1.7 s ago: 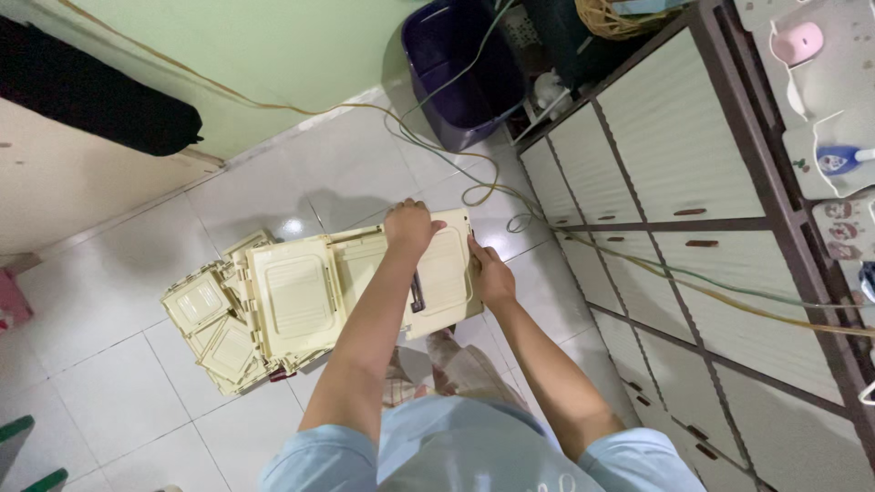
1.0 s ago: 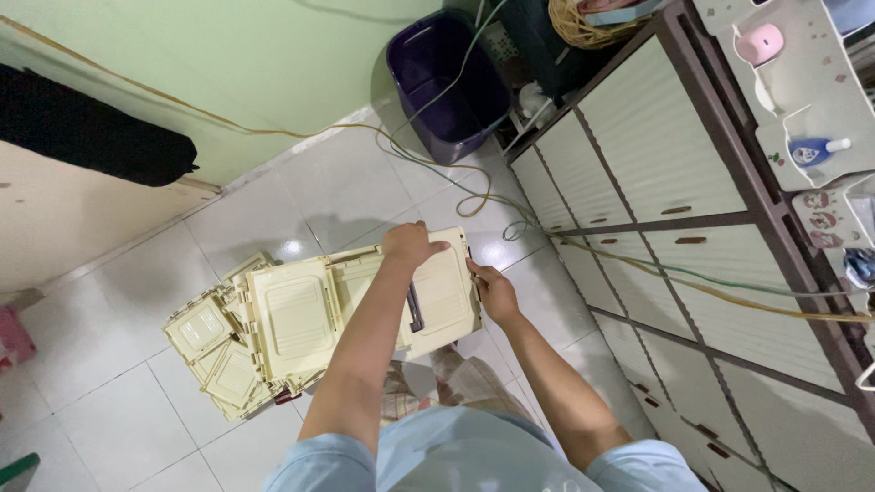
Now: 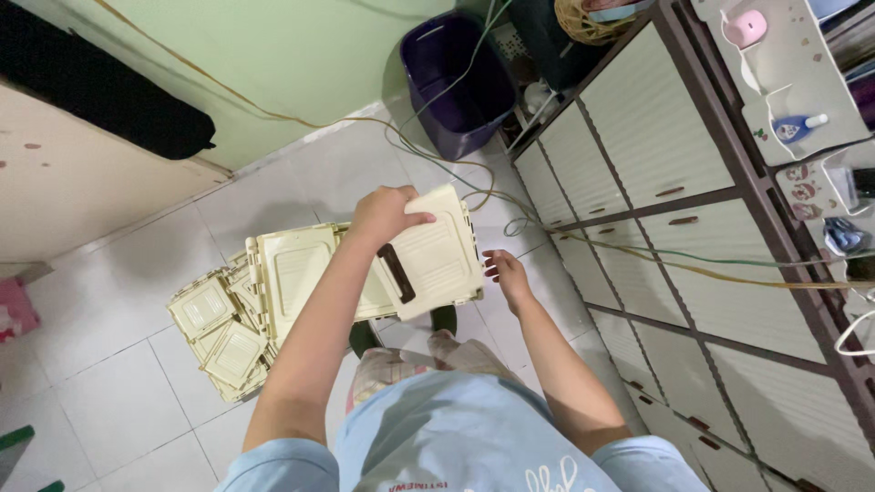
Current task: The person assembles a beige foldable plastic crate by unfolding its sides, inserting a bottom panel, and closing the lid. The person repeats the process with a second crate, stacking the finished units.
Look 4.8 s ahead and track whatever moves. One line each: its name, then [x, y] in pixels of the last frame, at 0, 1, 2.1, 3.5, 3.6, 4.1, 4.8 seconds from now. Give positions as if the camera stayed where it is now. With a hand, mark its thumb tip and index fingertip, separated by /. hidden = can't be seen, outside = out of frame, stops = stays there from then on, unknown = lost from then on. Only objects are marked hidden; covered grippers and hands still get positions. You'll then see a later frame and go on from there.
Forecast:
beige foldable plastic crate: [364, 276] [364, 276] [364, 276] [323, 274] [322, 272] [322, 267] [319, 279]
beige crate side panel with handle: [431, 254] [438, 258] [442, 259] [386, 261] stops
left hand: [434, 222]/[414, 203] [443, 311]/[453, 304] [457, 298]/[458, 269] [270, 281]/[276, 283] [271, 280]/[277, 283] [267, 286]/[274, 278] [281, 325]/[274, 309]
right hand: [496, 254]/[484, 257] [502, 268]/[495, 263] [516, 264]/[514, 243] [330, 318]/[325, 288] [331, 318]/[325, 288] [331, 315]/[324, 283] [338, 315]/[333, 283]

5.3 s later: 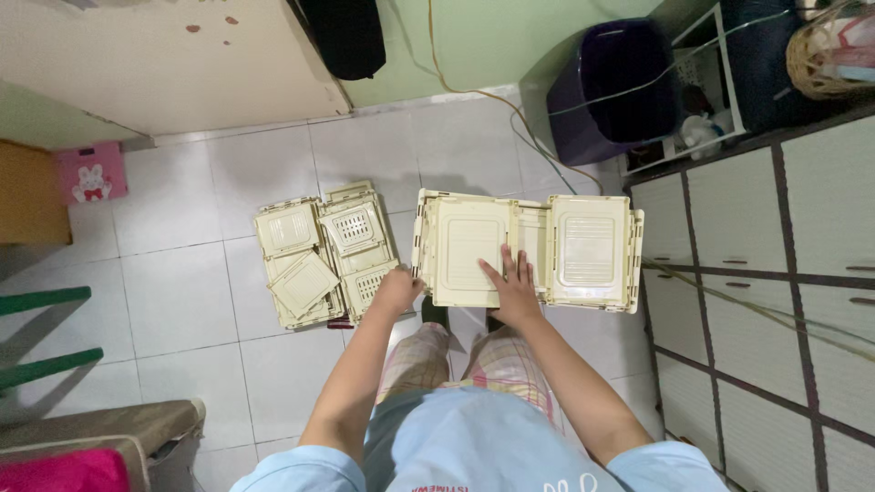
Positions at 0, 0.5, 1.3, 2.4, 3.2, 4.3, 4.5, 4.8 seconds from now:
beige foldable plastic crate: [529, 250] [526, 251] [522, 246] [520, 247] [387, 287] [302, 312] [300, 299] [304, 289]
beige crate side panel with handle: [589, 249] [589, 249] [589, 249] [588, 238] [452, 247] [353, 288] [346, 275] [341, 269]
left hand: [420, 279]/[408, 280] [422, 273]/[412, 270] [439, 267]/[407, 260] [435, 275]/[418, 268] [303, 365]/[284, 356] [197, 370]/[210, 367] [211, 354]/[222, 352] [234, 337]/[230, 331]
right hand: [490, 314]/[481, 261] [494, 302]/[479, 257] [493, 305]/[498, 255] [628, 254]/[638, 265] [497, 267]/[515, 238] [381, 297]/[392, 280] [371, 288]/[381, 273] [362, 279]/[370, 262]

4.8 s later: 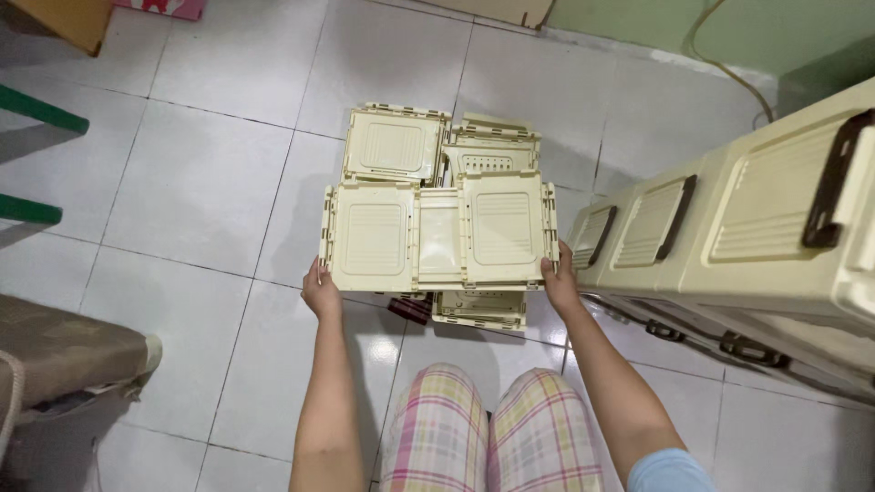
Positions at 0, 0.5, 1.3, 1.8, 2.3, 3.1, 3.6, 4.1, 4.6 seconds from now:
beige foldable plastic crate: [439, 235] [442, 225] [450, 258] stops
beige foldable plastic crate: [813, 205] [813, 205] outside outside outside outside outside outside outside
beige crate side panel with handle: [502, 228] [503, 223] [505, 259] stops
crate panel with tinted doors: hidden hidden outside outside outside outside outside outside [873, 381]
beige crate side panel with handle: [786, 191] [786, 191] [856, 167] [848, 139] [849, 191] outside outside stops
left hand: [319, 265]/[314, 255] [364, 249]/[336, 233] [857, 239]/outside [841, 202]/[852, 171] [825, 252]/[826, 219] [836, 304]/outside outside outside outside
right hand: [539, 253]/[557, 232] [524, 253]/[547, 225] [862, 279]/outside [814, 244]/[811, 237] [801, 281]/[790, 273] outside outside outside outside

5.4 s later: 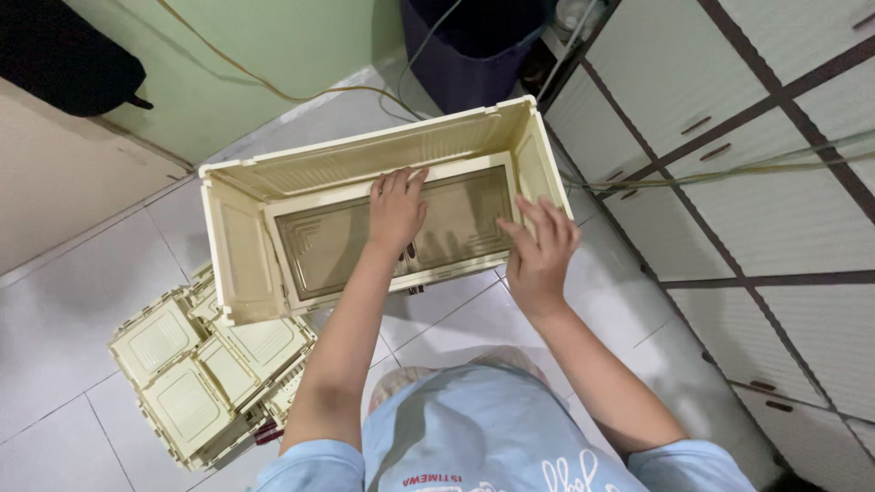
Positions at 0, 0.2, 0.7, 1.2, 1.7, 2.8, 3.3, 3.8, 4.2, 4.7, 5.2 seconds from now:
beige foldable plastic crate: [383, 212] [385, 215] [385, 215] [385, 215] [385, 215] [385, 215] [385, 215] [376, 216] [375, 218] [376, 218] [366, 246]
crate panel with tinted doors: [399, 230] [401, 237] [402, 229] [399, 229] [394, 237] [386, 232] [391, 248] [387, 232] [389, 241] [390, 238] [379, 250]
long ribbed beige crate panel: [372, 157] [372, 157] [372, 157] [372, 157] [372, 157] [372, 157] [372, 157] [372, 157] [372, 157] [372, 157] [355, 189]
left hand: [424, 204]/[423, 170] [424, 209]/[420, 179] [416, 241]/[398, 214] [423, 229]/[400, 208] [450, 280]/[448, 263] [397, 291]/[398, 283] [340, 258]/[343, 244] [355, 204]/[361, 186] [356, 211]/[363, 201] [359, 203]/[362, 193] [494, 175]/[499, 150]
right hand: [522, 243]/[505, 224] [486, 252]/[470, 233] [469, 256]/[470, 234] [472, 258]/[472, 233] [488, 255]/[481, 236] [471, 254]/[461, 251] [490, 236]/[475, 228] [529, 206]/[540, 164] [539, 209]/[537, 164] [542, 208]/[540, 161] [537, 261]/[536, 200]

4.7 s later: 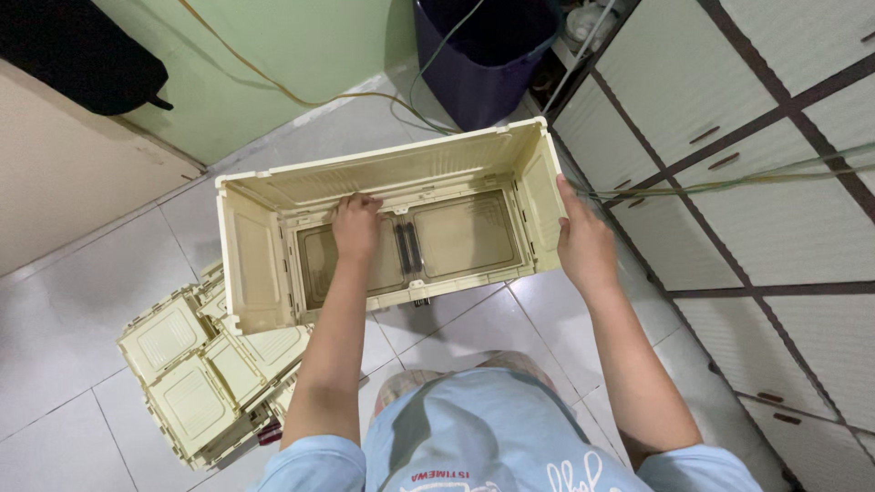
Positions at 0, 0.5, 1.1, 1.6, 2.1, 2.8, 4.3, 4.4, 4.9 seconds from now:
beige foldable plastic crate: [396, 228] [388, 256] [389, 253] [381, 258] [384, 251] [381, 244] [405, 242] [407, 240] [399, 235]
crate panel with tinted doors: [407, 249] [395, 263] stops
long ribbed beige crate panel: [388, 172] [383, 200] [386, 195] [374, 202] [360, 196] [359, 198] [395, 230] [397, 230] [378, 230]
beige crate side panel with handle: [250, 257] [250, 257] [250, 257] [250, 257] [250, 257] [172, 273] [210, 244] stops
left hand: [378, 214]/[382, 203] [518, 188]/[525, 164] [535, 169]/[533, 161] [503, 208]/[511, 178] [332, 223]/[319, 173] [219, 197]/[226, 166] [285, 222]/[277, 213] [298, 222]/[277, 217] [288, 211]/[261, 211]
right hand: [564, 221]/[563, 175] [560, 274]/[560, 213] [542, 197]/[541, 156] [545, 205]/[548, 154] [416, 235]/[420, 173] [305, 187]/[301, 183] [338, 284]/[328, 245] [346, 265]/[342, 227] [403, 220]/[411, 185]

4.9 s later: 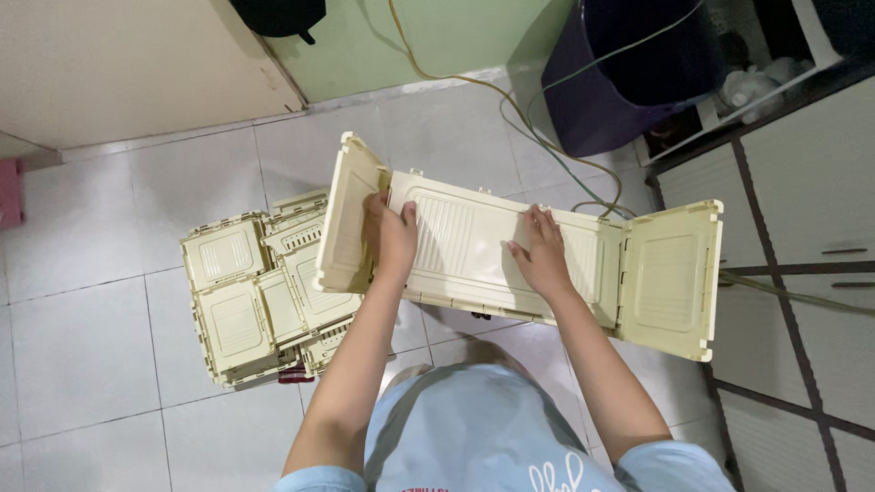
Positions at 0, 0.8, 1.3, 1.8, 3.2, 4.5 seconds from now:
beige foldable plastic crate: [503, 257] [510, 281] [511, 271] [511, 267] [505, 258] [499, 262]
long ribbed beige crate panel: [492, 250] [515, 236] [511, 247] [504, 264] [512, 247] [512, 247]
beige crate side panel with handle: [350, 219] [350, 219] [346, 220] [366, 228] [427, 238] [424, 247]
left hand: [410, 203]/[384, 194] [389, 198]/[382, 189] [373, 212]/[380, 202] [431, 268]/[424, 235] [475, 262]/[467, 223] [362, 248]/[358, 231]
right hand: [510, 244]/[528, 211] [588, 223]/[604, 217] [577, 294]/[566, 283] [547, 321]/[539, 315] [614, 284]/[640, 240] [454, 239]/[482, 213]

